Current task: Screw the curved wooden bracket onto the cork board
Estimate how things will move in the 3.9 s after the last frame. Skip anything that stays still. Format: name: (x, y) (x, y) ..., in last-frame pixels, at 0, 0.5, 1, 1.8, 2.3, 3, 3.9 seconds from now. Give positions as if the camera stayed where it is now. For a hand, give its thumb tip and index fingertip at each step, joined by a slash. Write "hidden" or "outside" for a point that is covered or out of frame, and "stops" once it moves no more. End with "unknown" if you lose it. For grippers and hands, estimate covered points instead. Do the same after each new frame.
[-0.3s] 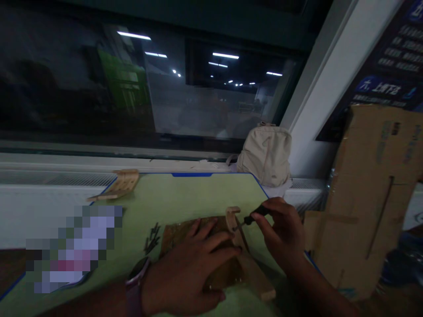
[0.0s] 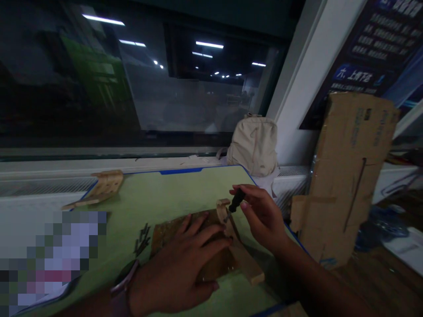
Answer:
right hand: (243, 203)/(240, 191) (242, 203)/(242, 191) (240, 205)/(244, 193) (241, 206)/(244, 194) (242, 207)/(244, 197) (242, 208)/(246, 201) (246, 204)/(242, 196)

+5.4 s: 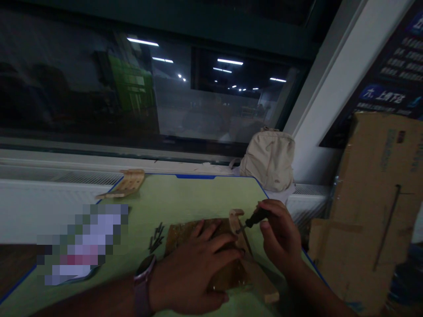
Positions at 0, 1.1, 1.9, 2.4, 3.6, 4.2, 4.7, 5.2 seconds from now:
left hand: (225, 307)/(245, 257) (223, 307)/(245, 257) (220, 296)/(245, 256) stops

